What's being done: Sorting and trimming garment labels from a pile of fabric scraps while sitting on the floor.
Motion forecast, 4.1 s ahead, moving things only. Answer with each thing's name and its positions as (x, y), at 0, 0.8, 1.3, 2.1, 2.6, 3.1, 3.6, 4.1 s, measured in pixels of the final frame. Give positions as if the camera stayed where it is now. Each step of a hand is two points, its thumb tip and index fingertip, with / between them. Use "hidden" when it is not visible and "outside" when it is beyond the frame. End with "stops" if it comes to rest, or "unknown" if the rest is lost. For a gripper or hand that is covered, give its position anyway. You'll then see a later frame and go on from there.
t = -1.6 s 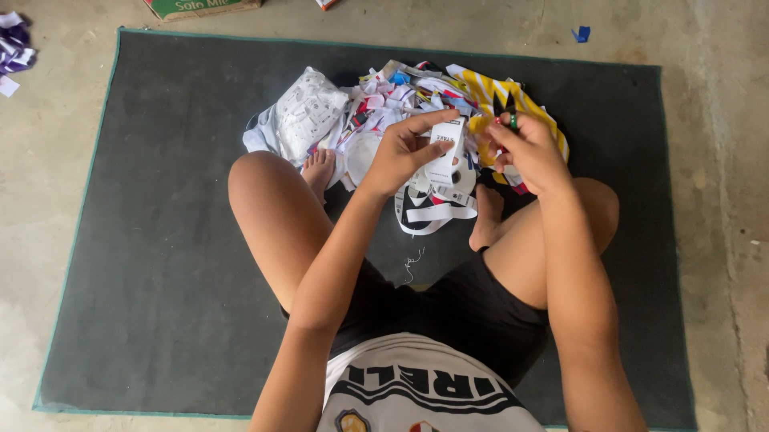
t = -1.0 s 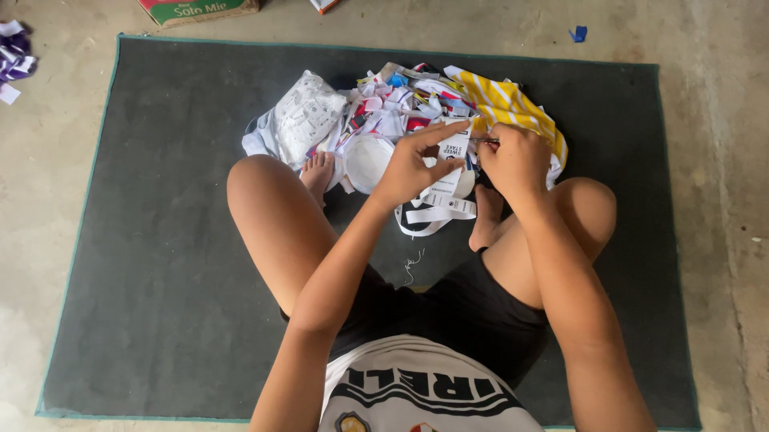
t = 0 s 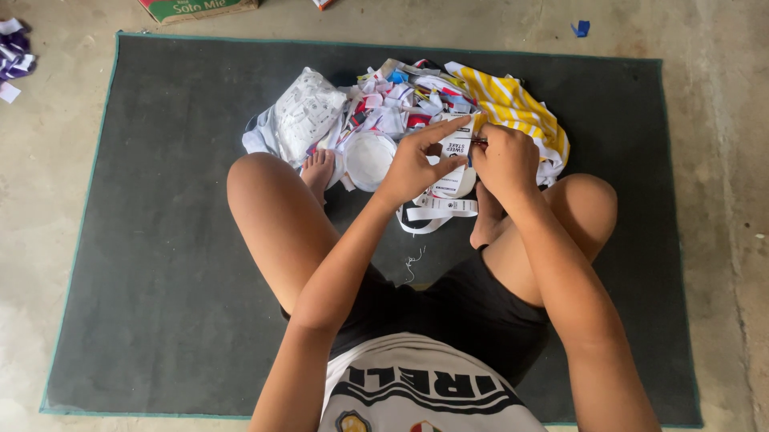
small thread snips: (477, 142) (476, 141) (475, 142) (473, 144) (485, 132) (545, 120) (603, 111) (544, 129)
white printed label ribbon: (453, 156) (453, 156) (452, 156) (453, 157) (446, 146) (476, 134) (509, 114) (487, 135)
left hand: (465, 160)/(468, 118) (466, 160)/(468, 117) (466, 161)/(469, 119) (467, 162)/(469, 119) (458, 152)/(457, 106) (463, 181)/(476, 149) (407, 165)/(432, 147) (382, 163)/(382, 147)
right hand: (483, 145)/(486, 152) (480, 143)/(484, 145) (478, 142)/(482, 143) (481, 146)/(477, 140) (481, 135)/(485, 137) (494, 122)/(487, 83) (552, 96)/(556, 74) (498, 116)/(497, 93)

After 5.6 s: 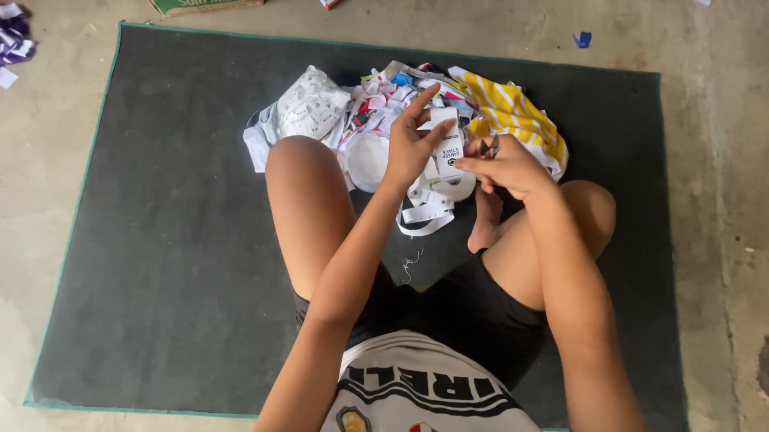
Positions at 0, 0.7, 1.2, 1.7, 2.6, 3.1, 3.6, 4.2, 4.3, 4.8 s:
white printed label ribbon: (447, 146) (440, 140) (443, 144) (455, 158) stops
left hand: (442, 122)/(430, 88) (442, 127)/(438, 96) (452, 140)/(444, 97) (464, 161)/(468, 115) stops
right hand: (459, 165)/(465, 159) (466, 143)/(470, 148) (467, 131)/(490, 148) (483, 147)/(487, 144) (483, 148)/(486, 149) stops

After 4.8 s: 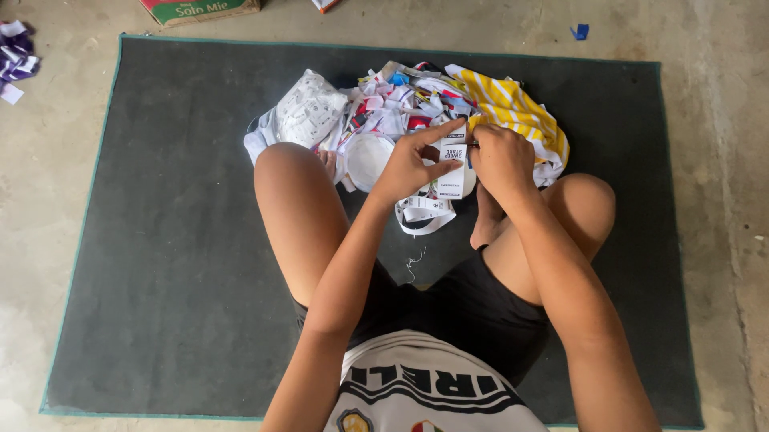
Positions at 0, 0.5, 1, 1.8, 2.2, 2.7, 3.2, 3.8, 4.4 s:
small thread snips: (472, 144) (471, 144) (475, 137) (548, 114) (498, 125) (528, 117) (592, 108) (569, 115) (560, 117)
white printed label ribbon: (452, 161) (452, 161) (448, 159) (475, 146) (457, 172) (465, 145) (502, 115) (493, 122) (484, 126)
left hand: (459, 163)/(464, 118) (460, 164)/(465, 118) (456, 162)/(459, 116) (461, 197)/(479, 168) (463, 183)/(475, 138) (457, 192)/(475, 154) (441, 186)/(454, 156) (390, 140)/(394, 139) (427, 123)/(423, 114)
right hand: (480, 144)/(479, 146) (477, 145)/(476, 148) (475, 139)/(476, 140) (524, 101)/(513, 87) (472, 125)/(465, 119) (503, 101)/(481, 92) (582, 79)/(561, 68) (543, 90)/(533, 84) (530, 102)/(515, 90)

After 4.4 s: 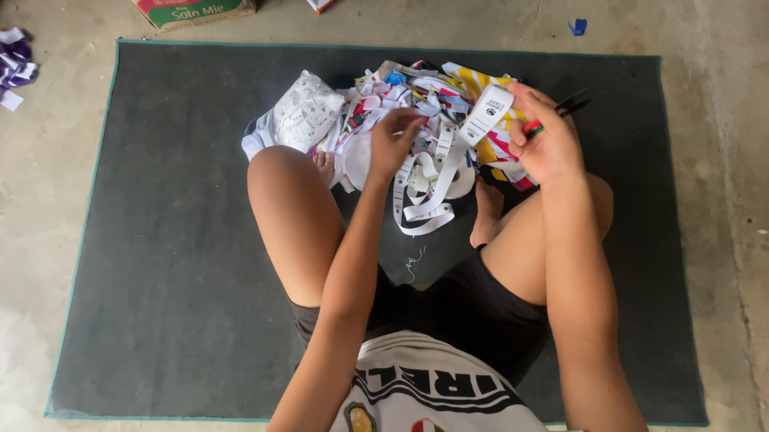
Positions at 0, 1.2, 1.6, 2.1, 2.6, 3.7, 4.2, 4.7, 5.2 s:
small thread snips: (558, 112) (545, 110) (513, 118) (487, 119) (480, 132) (474, 141) stops
white printed label ribbon: (481, 122) (471, 145) (459, 163) (445, 152) (446, 156) (452, 162) stops
left hand: (424, 121)/(420, 111) (465, 168)/(478, 144) (459, 162)/(460, 128) (446, 143)/(446, 115) (452, 154)/(449, 116) (460, 162)/(463, 119) stops
right hand: (527, 97)/(512, 86) (504, 103)/(494, 93) (485, 123)/(492, 117) (474, 127)/(474, 133) (485, 135)/(494, 146) (475, 143)/(482, 149) stops

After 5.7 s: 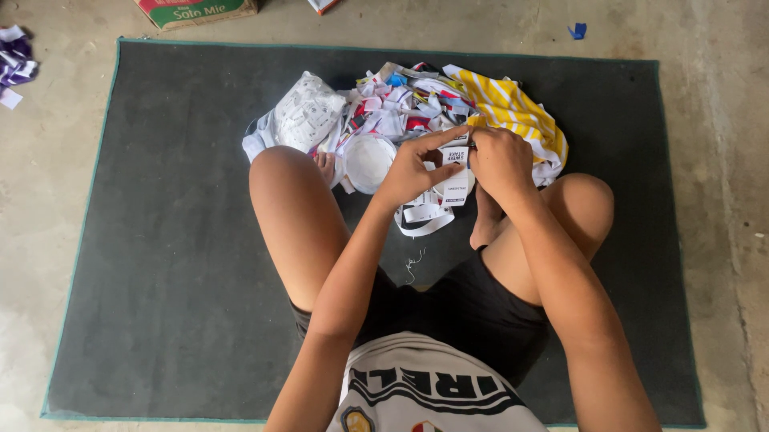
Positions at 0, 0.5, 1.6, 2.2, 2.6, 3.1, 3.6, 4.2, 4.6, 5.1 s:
small thread snips: (472, 146) (471, 146) (586, 109) (585, 114) (570, 116) (555, 121) (566, 110) (518, 112) (493, 126) (486, 126)
white printed label ribbon: (454, 167) (454, 166) (498, 128) (503, 130) (497, 133) (484, 131) (488, 145) (458, 156) (440, 136) (440, 146)
left hand: (462, 168)/(468, 126) (462, 167)/(465, 123) (423, 206)/(449, 189) (393, 173)/(391, 161) (388, 159)/(376, 139) (476, 153)/(461, 98) (472, 170)/(472, 133) (456, 149)/(452, 106) (436, 125)/(431, 106) (440, 125)/(437, 105)
right hand: (479, 146)/(480, 150) (478, 148)/(479, 148) (551, 93)/(541, 78) (542, 100)/(535, 89) (527, 105)/(519, 95) (510, 113)/(489, 93) (527, 99)/(516, 88) (492, 125)/(498, 111) (476, 132)/(477, 140) (475, 131)/(476, 141)

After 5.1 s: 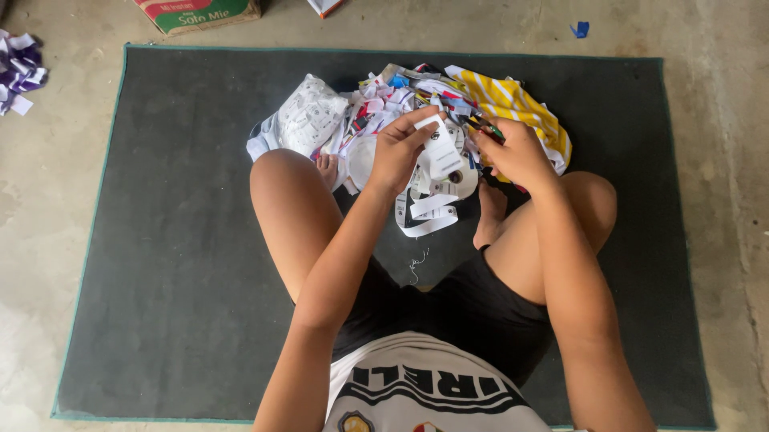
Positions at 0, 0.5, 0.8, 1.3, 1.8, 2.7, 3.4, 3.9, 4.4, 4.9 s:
small thread snips: (487, 127) (483, 134) (473, 141) (476, 141) (476, 142) stops
white printed label ribbon: (440, 148) (450, 154) (452, 157) (454, 160) stops
left hand: (440, 126)/(437, 106) (457, 152)/(458, 110) (460, 158)/(465, 116) stops
right hand: (475, 132)/(477, 142) (486, 135)/(499, 150) (475, 143)/(488, 151) (481, 141)/(488, 147) (478, 140)/(486, 151) (480, 144)/(483, 149) stops

